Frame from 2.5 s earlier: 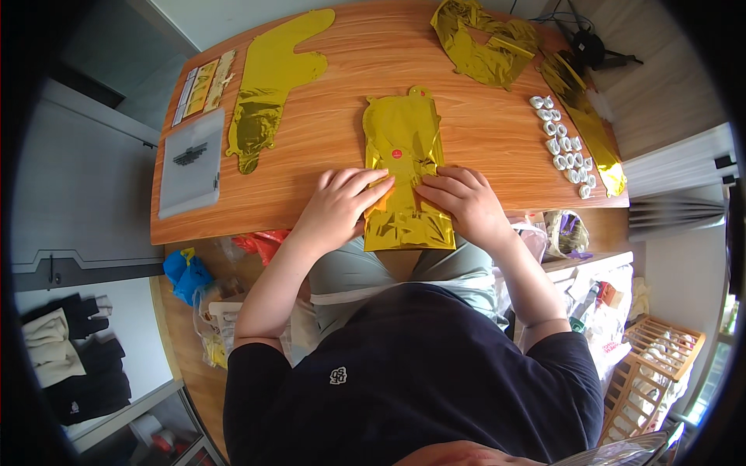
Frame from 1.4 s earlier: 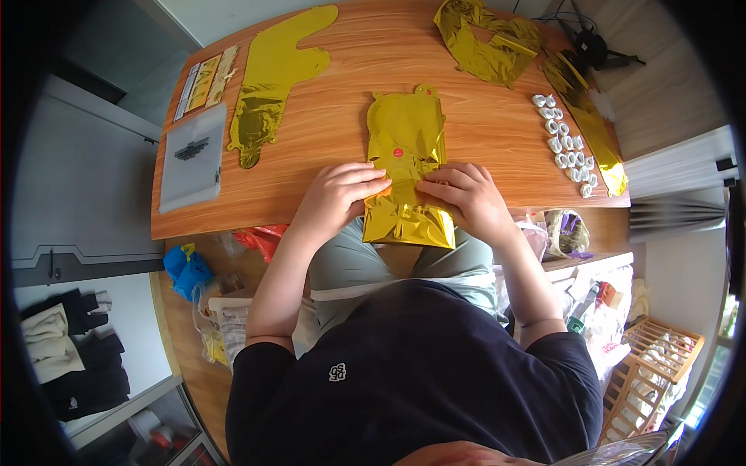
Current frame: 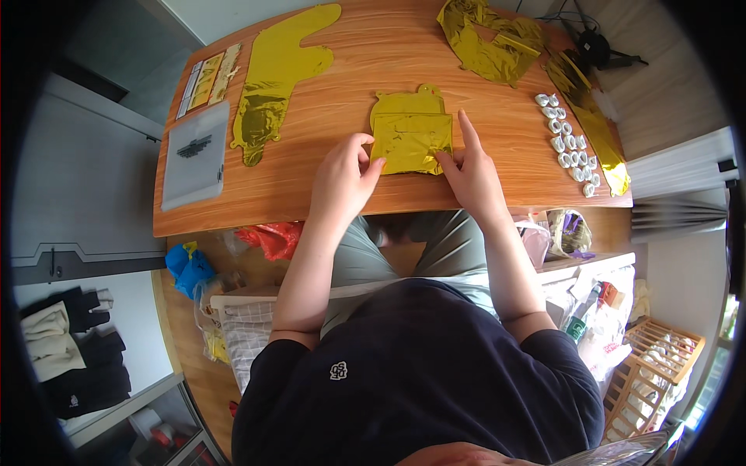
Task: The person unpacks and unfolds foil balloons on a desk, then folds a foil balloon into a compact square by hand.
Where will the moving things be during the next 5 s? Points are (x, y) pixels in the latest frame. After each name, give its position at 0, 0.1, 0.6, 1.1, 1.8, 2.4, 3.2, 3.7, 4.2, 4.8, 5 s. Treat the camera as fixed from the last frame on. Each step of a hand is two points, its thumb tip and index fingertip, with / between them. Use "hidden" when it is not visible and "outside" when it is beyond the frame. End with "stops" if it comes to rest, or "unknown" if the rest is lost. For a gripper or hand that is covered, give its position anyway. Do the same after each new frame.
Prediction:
gold foil balloon with red sticker: (411, 134) (410, 133) (408, 133) (409, 136) (406, 135) (403, 133) (402, 132) (406, 133) (400, 169) (414, 182) (411, 186)
left hand: (380, 164)/(371, 142) (391, 169)/(389, 146) (429, 218)/(416, 158) (431, 221)/(423, 163) (416, 216)/(399, 180) (363, 219)/(363, 184) (373, 182)/(375, 116) (409, 198)/(398, 128) (392, 217)/(417, 171) (383, 206)/(411, 179) (402, 207)/(404, 162)
right hand: (440, 156)/(465, 114) (441, 156)/(463, 114) (446, 163)/(468, 122) (451, 172)/(463, 135) (402, 147)/(408, 113) (395, 156)/(406, 108) (390, 166)/(405, 109) (405, 142)/(406, 105) (454, 184)/(439, 150) (440, 204)/(436, 188) (435, 209)/(430, 189)

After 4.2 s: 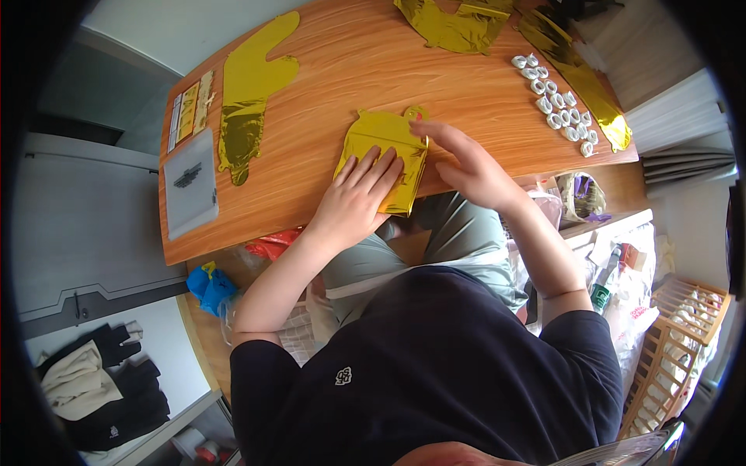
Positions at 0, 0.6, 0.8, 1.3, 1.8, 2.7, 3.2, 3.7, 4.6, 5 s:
gold foil balloon with red sticker: (382, 161) (393, 173) (387, 177) (385, 170) (387, 173) (389, 178) (391, 175) stops
left hand: (384, 210)/(399, 160) (368, 201)/(388, 170) (382, 201)/(373, 155) (390, 131)/(381, 95) (392, 163)/(399, 119) (394, 165)/(387, 121) (397, 170)/(392, 122) (402, 172)/(392, 121) (389, 137)/(408, 107) (395, 142)/(409, 110)
right hand: (437, 167)/(413, 134) (423, 191)/(414, 175) (418, 197)/(406, 178) (417, 161)/(418, 131) (431, 135)/(419, 120) (423, 140)/(407, 133) (421, 145)/(412, 137) (426, 150)/(412, 140) (426, 143)/(415, 135) (428, 142)/(414, 136)

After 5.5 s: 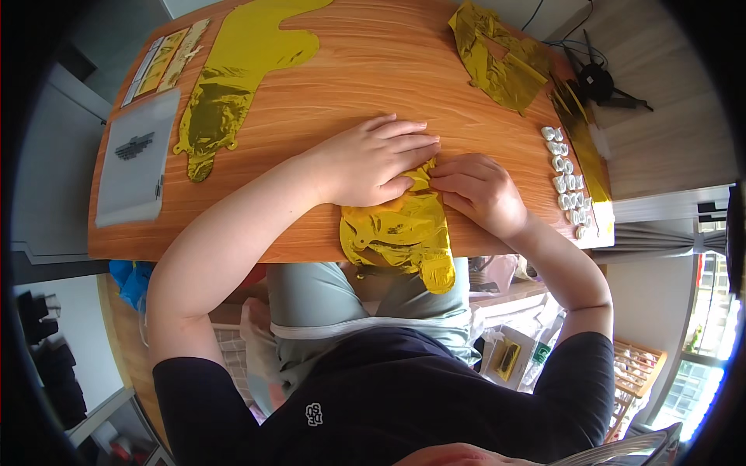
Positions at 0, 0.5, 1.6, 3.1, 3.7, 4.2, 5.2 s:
gold foil balloon with red sticker: (396, 224) (399, 221) (394, 219) (389, 210) (392, 213) (385, 212) (387, 206)
left hand: (405, 181)/(432, 148) (407, 186)/(429, 150) (405, 212)/(434, 146) (380, 229)/(417, 169) (377, 246)/(419, 170) (392, 194)/(420, 151) (366, 183)/(408, 188)
right hand: (445, 193)/(439, 183) (449, 198)/(439, 185) (442, 215)/(434, 201) (440, 217)/(430, 200) (441, 219)/(431, 201) (426, 205)/(431, 196) (426, 198)/(431, 185)

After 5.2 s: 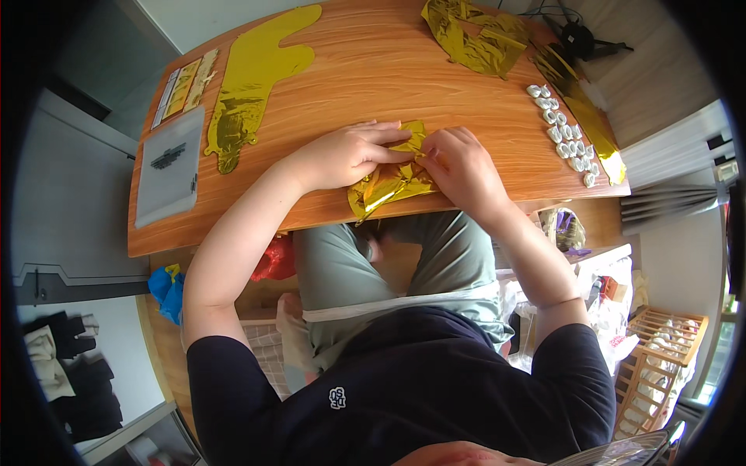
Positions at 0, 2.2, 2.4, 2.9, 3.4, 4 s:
gold foil balloon with red sticker: (392, 175) (404, 184) (404, 185) (404, 190) (391, 190) (388, 183)
right hand: (423, 161)/(425, 149) (440, 228)/(428, 213) (438, 226)/(426, 211) (424, 194)/(420, 185) (411, 167)/(410, 158) (410, 169)/(407, 159)

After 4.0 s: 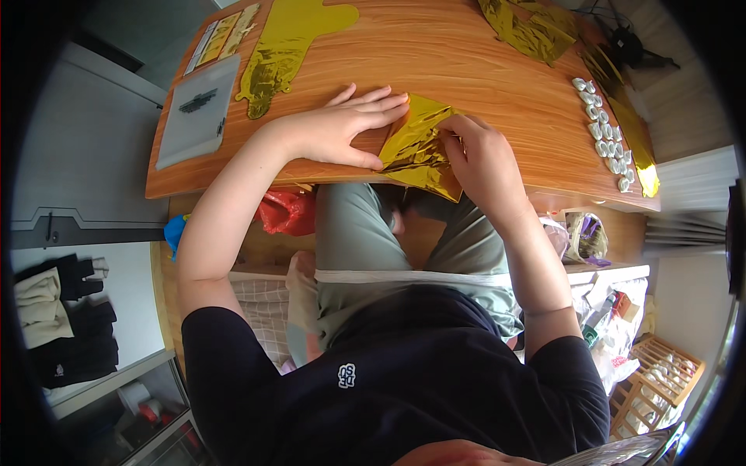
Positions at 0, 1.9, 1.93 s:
left hand: (376, 166)/(405, 106) (413, 181)/(425, 126) (416, 173)/(433, 116)
right hand: (447, 134)/(445, 125) (449, 183)/(442, 165) (447, 182)/(441, 164)

